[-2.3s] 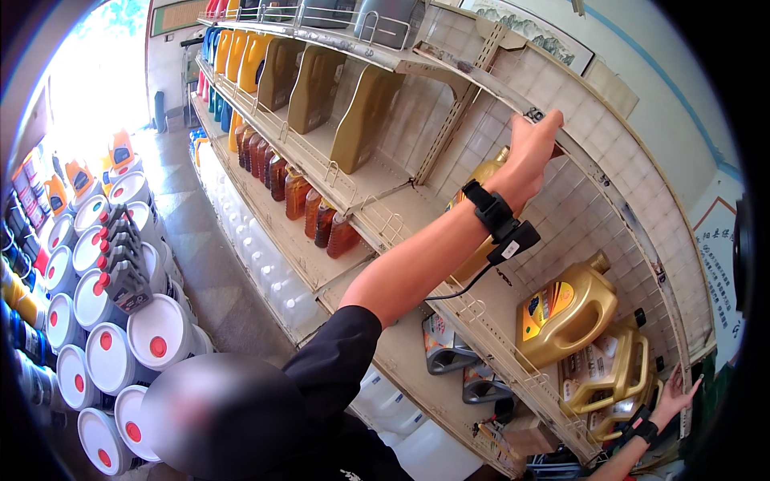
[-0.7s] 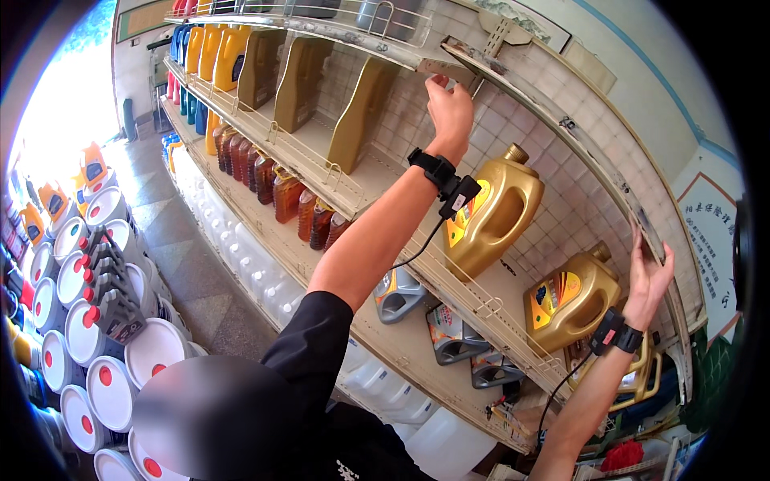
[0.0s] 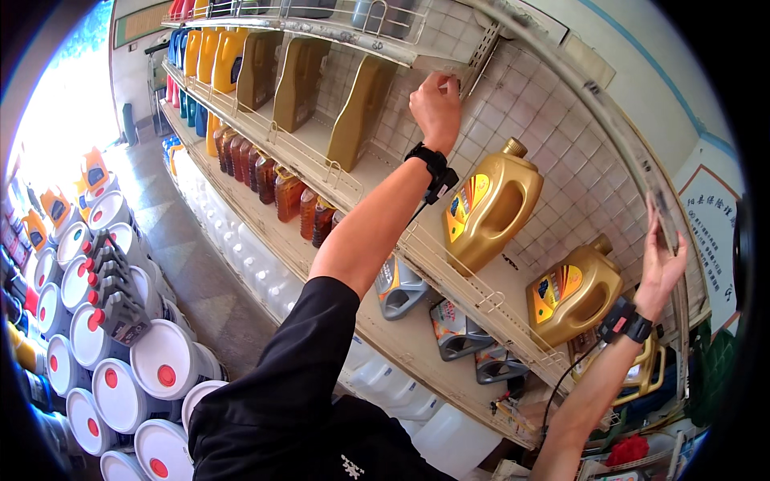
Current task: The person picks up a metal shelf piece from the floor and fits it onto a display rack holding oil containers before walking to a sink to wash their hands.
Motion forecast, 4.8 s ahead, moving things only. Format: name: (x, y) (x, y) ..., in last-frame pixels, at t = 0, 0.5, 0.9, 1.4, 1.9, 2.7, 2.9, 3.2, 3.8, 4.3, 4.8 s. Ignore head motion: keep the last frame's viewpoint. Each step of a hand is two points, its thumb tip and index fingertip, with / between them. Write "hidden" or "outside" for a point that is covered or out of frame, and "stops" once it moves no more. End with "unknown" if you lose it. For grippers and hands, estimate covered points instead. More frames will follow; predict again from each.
worn white metal shelf panel: (623, 138) (624, 149) (606, 154) (600, 161) (596, 167) (582, 190) (605, 218) (635, 251) (650, 295) (653, 298) (676, 298)
left hand: (454, 79)/(451, 81) (464, 83)/(459, 80) (471, 87)/(467, 87) (466, 82)/(461, 84) (463, 79)/(455, 84) (470, 123)/(474, 124) (582, 213)/(610, 192) (575, 198)/(593, 186) (594, 217)/(621, 205) (654, 285)/(648, 282) (674, 271)/(673, 267)
right hand: (680, 233)/(662, 203) (677, 242)/(660, 213) (666, 237)/(648, 212) (660, 239)/(641, 217) (657, 243)/(640, 221) (638, 258)/(632, 248) (633, 251)/(627, 248) (642, 262)/(630, 250) (676, 394)/(671, 391) (678, 386)/(680, 385) (706, 379)/(704, 376)

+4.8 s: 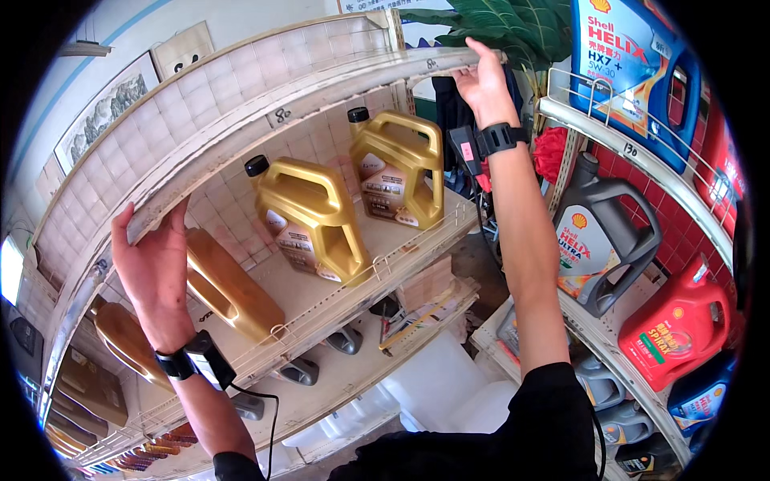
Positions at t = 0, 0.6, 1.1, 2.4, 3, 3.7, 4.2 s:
worn white metal shelf panel: (217, 147) (218, 132) (230, 135) (234, 126) (237, 132) (209, 130) (206, 131)
white notched shelf bracket: (431, 75) hidden hidden (446, 71) (448, 70) (450, 69) (439, 72)
left hand: (131, 205)/(148, 183) (132, 188)/(154, 161) (131, 193)/(154, 168) (129, 187)/(152, 158) (137, 195)/(146, 162) (134, 189)/(144, 160) (130, 188)/(147, 160)
right hand: (469, 39)/(466, 42) (472, 36)/(446, 40) (463, 57)/(444, 57) (478, 49)/(474, 61) (482, 49)/(476, 66) (490, 70)/(487, 68) (463, 70)/(462, 71)

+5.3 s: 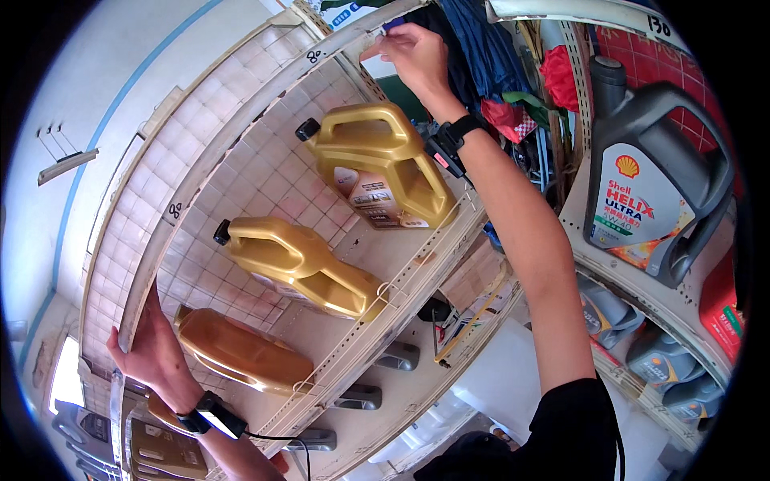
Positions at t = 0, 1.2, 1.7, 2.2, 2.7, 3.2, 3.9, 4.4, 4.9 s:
worn white metal shelf panel: (159, 240) hidden (162, 256) (163, 227) (161, 226) (160, 229) (171, 208) (166, 210) (173, 211)
white notched shelf bracket: (371, 46) hidden hidden (395, 29) (378, 33) (372, 37) (380, 35) (373, 41) (380, 39)

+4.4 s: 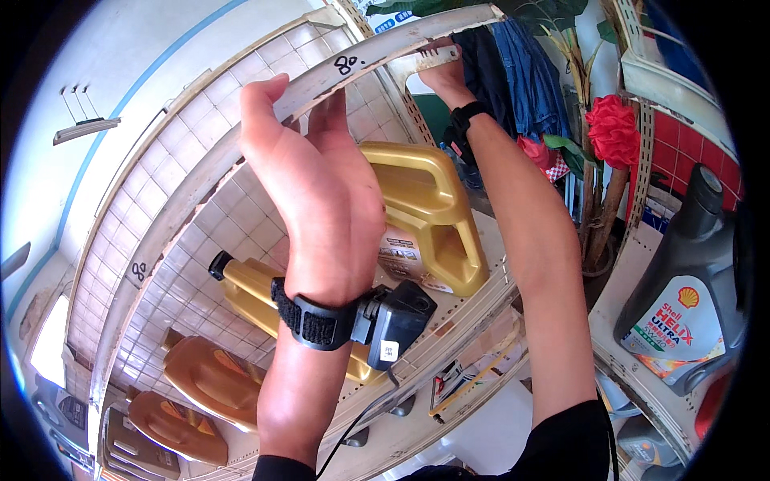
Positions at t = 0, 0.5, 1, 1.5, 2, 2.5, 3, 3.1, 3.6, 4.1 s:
left hand: (276, 78)/(293, 75) (283, 92)/(303, 84) (274, 76)/(296, 74) (285, 93)/(309, 79) (283, 98)/(307, 89) (275, 92)/(297, 89) (277, 103)/(302, 96) (280, 99)/(306, 92) (282, 97)/(306, 81) (278, 94)/(307, 75)
right hand: (405, 55)/(425, 45) (410, 60)/(422, 43) (413, 47)/(420, 41) (414, 52)/(423, 39) (416, 71)/(421, 51) (414, 69)/(418, 74) (404, 47)/(412, 42) (404, 53)/(414, 43) (407, 59)/(414, 56) (397, 53)/(403, 49)

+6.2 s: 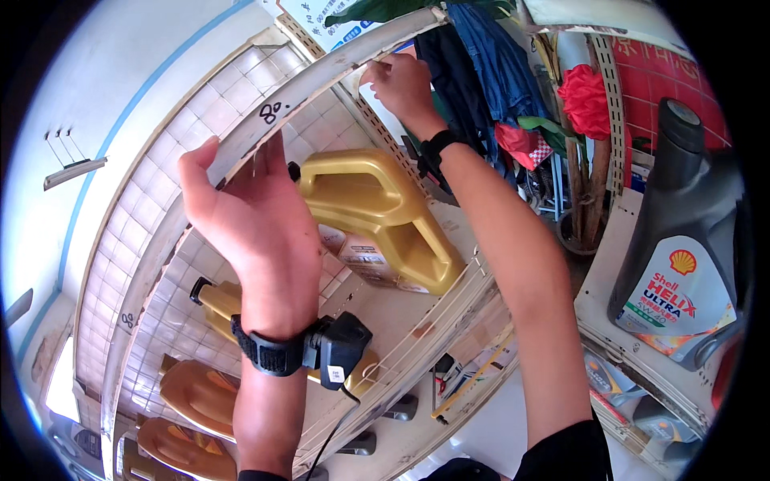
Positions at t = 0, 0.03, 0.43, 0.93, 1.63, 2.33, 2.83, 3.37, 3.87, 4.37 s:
worn white metal shelf panel: (128, 321) (127, 320) (127, 317) (123, 316) (129, 326) (126, 325) (128, 334) (150, 300) (122, 320) (133, 331)
white notched shelf bracket: (365, 72) (367, 71) (365, 60) (361, 61) (380, 59) (380, 55) (360, 73) hidden hidden hidden
left hand: (208, 144)/(240, 120) (208, 146)/(239, 121) (201, 139)/(230, 114) (202, 138)/(229, 122) (211, 152)/(246, 134) (209, 141)/(250, 124) (216, 151)/(239, 139) (201, 430)/(159, 395) (124, 417)/(106, 398) (125, 417)/(106, 398)
right hand: (369, 64)/(374, 71) (370, 65)/(374, 70) (368, 63)/(376, 69) (364, 62)/(374, 67) (398, 40)/(405, 40) (416, 34)/(414, 30) (421, 63)/(451, 32) (322, 139)/(245, 95) (310, 105)/(265, 109) (329, 107)/(274, 105)

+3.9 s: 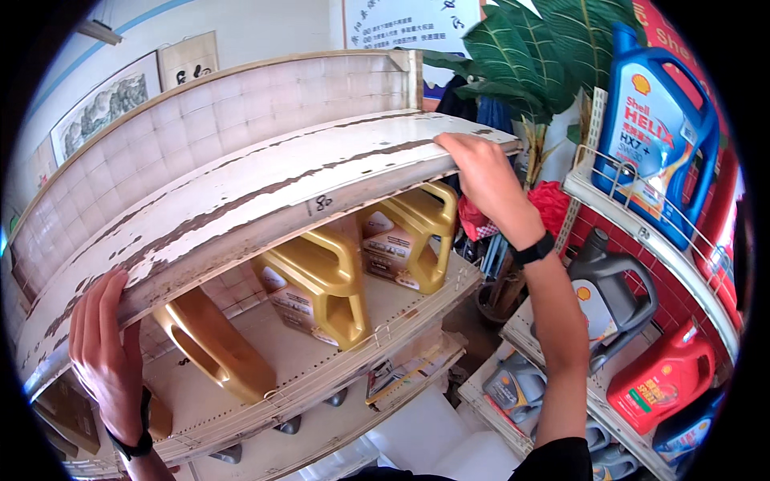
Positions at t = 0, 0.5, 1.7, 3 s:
worn white metal shelf panel: (259, 192) (243, 210) (45, 363) hidden

